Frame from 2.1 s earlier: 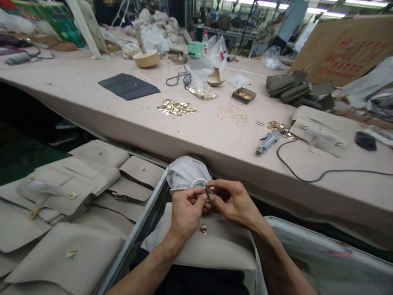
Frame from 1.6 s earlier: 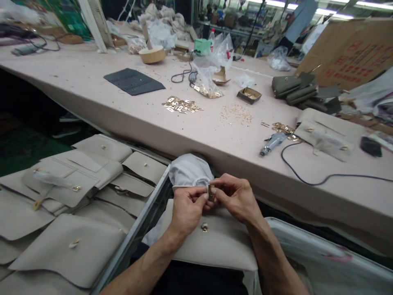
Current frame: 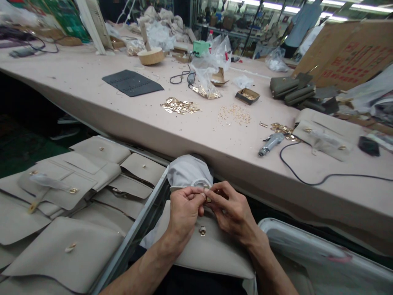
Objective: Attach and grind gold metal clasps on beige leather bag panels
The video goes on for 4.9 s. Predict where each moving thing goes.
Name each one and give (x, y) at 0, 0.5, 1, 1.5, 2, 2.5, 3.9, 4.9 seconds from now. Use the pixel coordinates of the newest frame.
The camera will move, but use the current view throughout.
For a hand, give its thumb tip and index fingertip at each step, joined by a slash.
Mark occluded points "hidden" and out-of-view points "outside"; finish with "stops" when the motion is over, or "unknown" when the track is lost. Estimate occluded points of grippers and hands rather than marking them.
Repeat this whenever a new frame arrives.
beige leather bag with strap tab: (209, 243) (212, 246) (212, 243) (210, 242) (210, 240) (209, 238) (208, 235) (207, 232)
gold metal clasp frame: (206, 191) (212, 186) (215, 183) stops
left hand: (208, 195)/(206, 194) (213, 190)/(210, 185) (216, 182)/(220, 183) (215, 183)/(218, 191) (216, 188)/(215, 188) (215, 187)/(213, 184) (216, 186)/(212, 186) (215, 186)/(211, 181)
right hand: (214, 203)/(205, 191) (217, 186)/(211, 189) (218, 182)/(215, 188) (214, 180)/(214, 187) (215, 178)/(215, 184) (215, 176)/(215, 182) (216, 169)/(218, 186) (215, 173)/(216, 184)

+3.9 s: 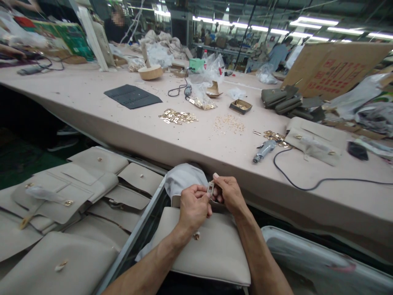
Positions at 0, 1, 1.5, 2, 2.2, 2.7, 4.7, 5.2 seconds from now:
beige leather bag with strap tab: (204, 244) (203, 242) (204, 242) (204, 241) (204, 240) (192, 208) hidden hidden
gold metal clasp backing plate: hidden hidden hidden hidden hidden hidden (200, 152) (209, 162)
right hand: (212, 176)/(214, 193) (210, 180)/(212, 191) (210, 180)/(213, 193) (218, 175)/(214, 191) (211, 180)/(214, 193) (214, 169)/(216, 182) (203, 150)/(202, 152) unknown

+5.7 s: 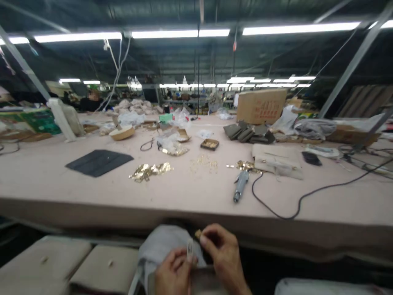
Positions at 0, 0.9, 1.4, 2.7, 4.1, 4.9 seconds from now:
beige leather bag with strap tab: (200, 285) outside outside outside outside outside
gold metal clasp backing plate: (198, 234) (186, 256) (185, 257) (187, 259) (185, 263) (186, 262)
left hand: (196, 245)/(190, 251) (188, 258)/(193, 250) (186, 264)/(193, 252) stops
right hand: (202, 240)/(203, 240) (188, 249)/(191, 245) (185, 252)/(185, 252) (187, 252)/(187, 248) (187, 254)/(184, 250) (187, 254)/(184, 251)

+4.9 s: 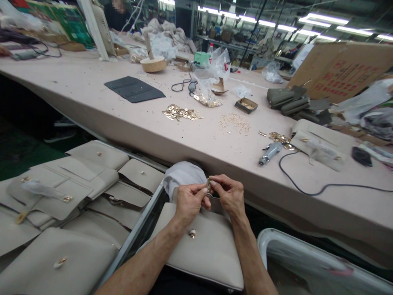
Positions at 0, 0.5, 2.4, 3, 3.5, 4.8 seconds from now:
beige leather bag with strap tab: (200, 242) (201, 241) (208, 217) (211, 212) (212, 213) (209, 218)
right hand: (212, 182)/(209, 180) (211, 182)/(210, 182) (266, 129)/(271, 133) (262, 131)/(266, 134) (262, 130)/(266, 134) (265, 132)/(268, 135)

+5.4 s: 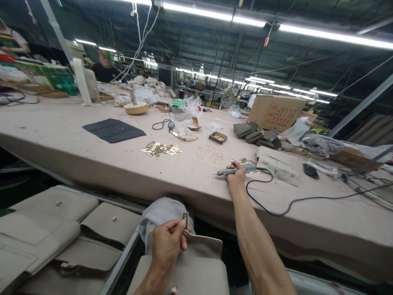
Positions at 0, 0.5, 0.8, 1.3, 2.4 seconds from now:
beige leather bag with strap tab: (187, 269) (183, 294) (183, 294) outside hidden
gray corded electric rotary tool: (237, 170) (228, 189) (221, 192) (210, 189) (243, 203)
right hand: (235, 160)/(238, 163) (218, 181)/(223, 182) (208, 184)/(211, 187) (190, 191)/(195, 195) (238, 196)/(236, 202)

